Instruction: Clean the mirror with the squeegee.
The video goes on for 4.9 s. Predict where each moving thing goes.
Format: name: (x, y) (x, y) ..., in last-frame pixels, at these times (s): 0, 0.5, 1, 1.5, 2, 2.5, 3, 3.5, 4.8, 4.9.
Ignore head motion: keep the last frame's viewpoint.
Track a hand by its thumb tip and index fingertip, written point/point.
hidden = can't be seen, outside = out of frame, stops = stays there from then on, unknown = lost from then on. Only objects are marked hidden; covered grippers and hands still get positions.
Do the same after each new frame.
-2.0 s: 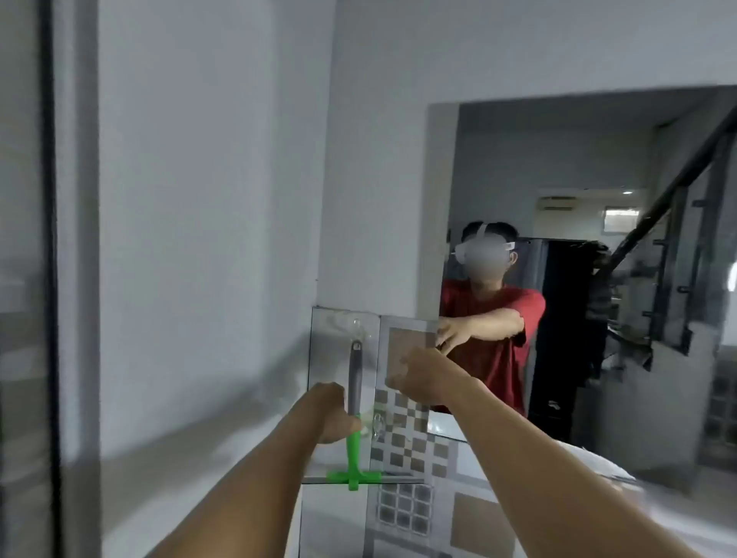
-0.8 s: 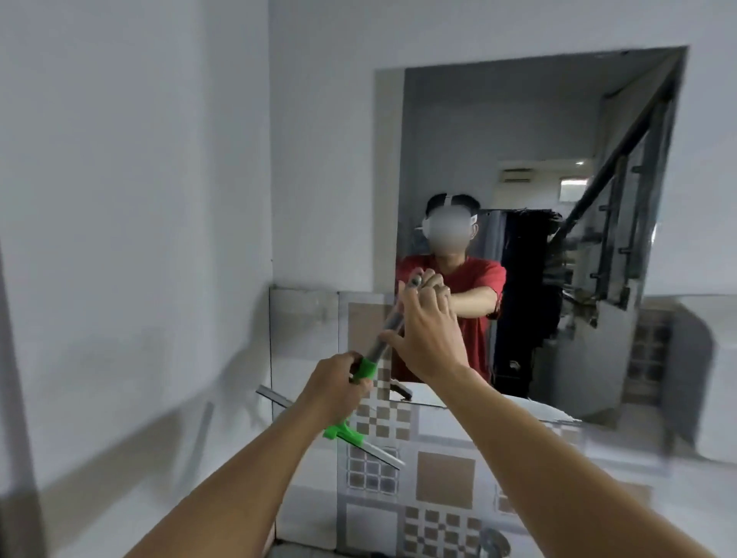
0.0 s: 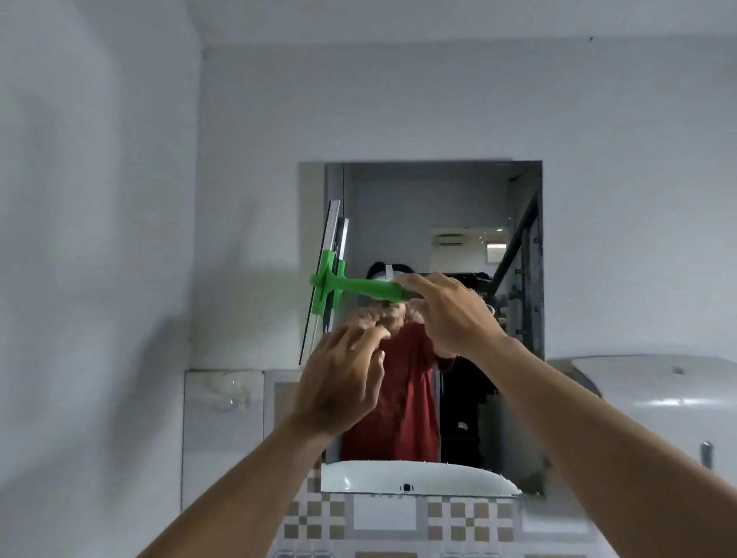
green and gray squeegee: (364, 288) (369, 239) (375, 233) (418, 233) (483, 229) (490, 278) (434, 321) (387, 315) (481, 389) (469, 400)
left hand: (378, 351)/(383, 336) (376, 374)/(380, 318) (373, 375)/(381, 321) (373, 377)/(381, 321) (369, 387)/(378, 328) (367, 388)/(371, 340) (356, 426)/(359, 369) (346, 441)/(354, 386) (357, 291)/(367, 251) (357, 291)/(367, 252)
right hand: (410, 299)/(394, 276) (426, 246)/(392, 219) (435, 238)/(397, 209) (479, 254)/(448, 215) (532, 270)/(517, 231) (491, 336)/(513, 291) (407, 360)/(446, 330) (417, 371)/(410, 319) (474, 461)/(499, 408) (448, 469)/(482, 419)

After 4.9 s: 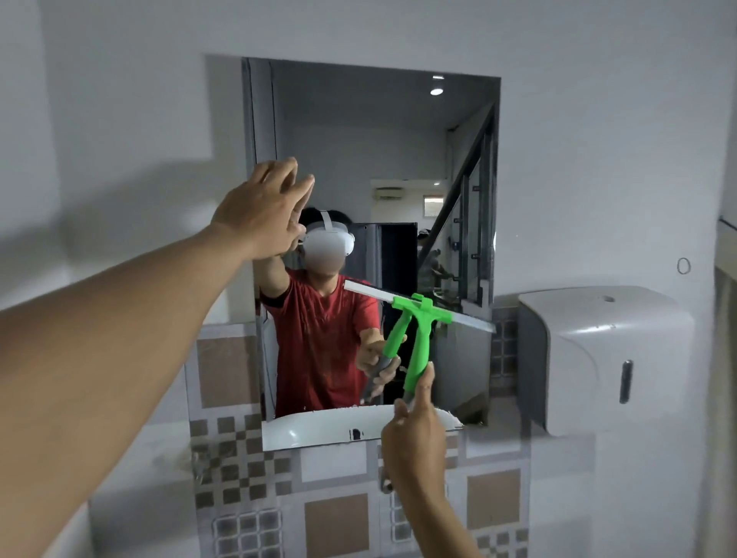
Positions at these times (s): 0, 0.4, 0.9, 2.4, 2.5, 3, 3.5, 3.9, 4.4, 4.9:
green and gray squeegee: (421, 342) (344, 319) (325, 362) (360, 430) (337, 422) (331, 439) (426, 412) (444, 434) (445, 459) (458, 503)
left hand: (294, 227)/(304, 179) (298, 226)/(305, 175) (302, 227)/(306, 175) (307, 282)/(316, 226) (310, 284)/(318, 225) (309, 285)/(313, 233) (323, 318)/(322, 275) (344, 358)/(347, 306) (355, 377)/(358, 317) (355, 376)/(358, 316)
right hand: (401, 413)/(435, 360) (315, 380)/(361, 342) (389, 417)/(352, 366) (320, 497)/(367, 449) (309, 497)/(352, 446) (384, 484)/(357, 430) (492, 466)/(456, 408) (470, 508)/(470, 442) (466, 550)/(469, 479) outside/(483, 512)

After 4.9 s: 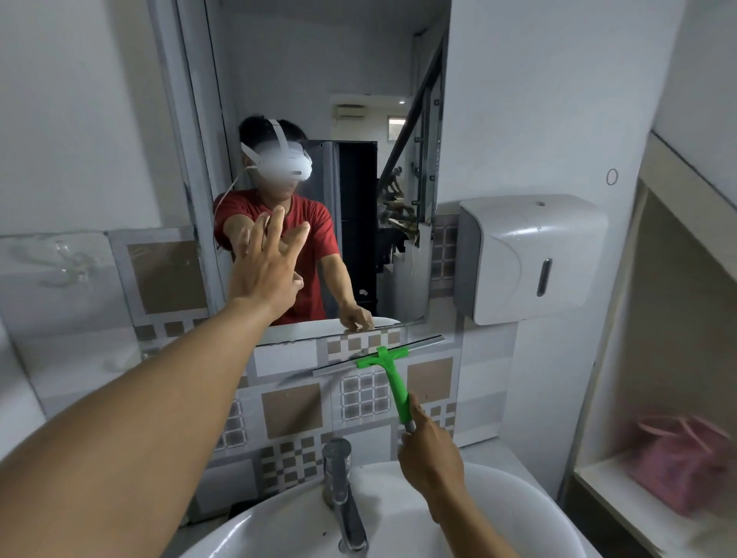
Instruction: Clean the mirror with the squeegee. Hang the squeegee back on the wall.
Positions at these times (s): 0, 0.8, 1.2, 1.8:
green and gray squeegee: (395, 381) (365, 315) (313, 322) (181, 381)
left hand: (301, 280)/(301, 220) (368, 323)/(388, 305) (328, 305)/(326, 298) (184, 311)/(186, 299)
right hand: (412, 434)/(416, 386) (432, 303)/(426, 307) (373, 226)/(391, 160) (185, 251)/(180, 194)

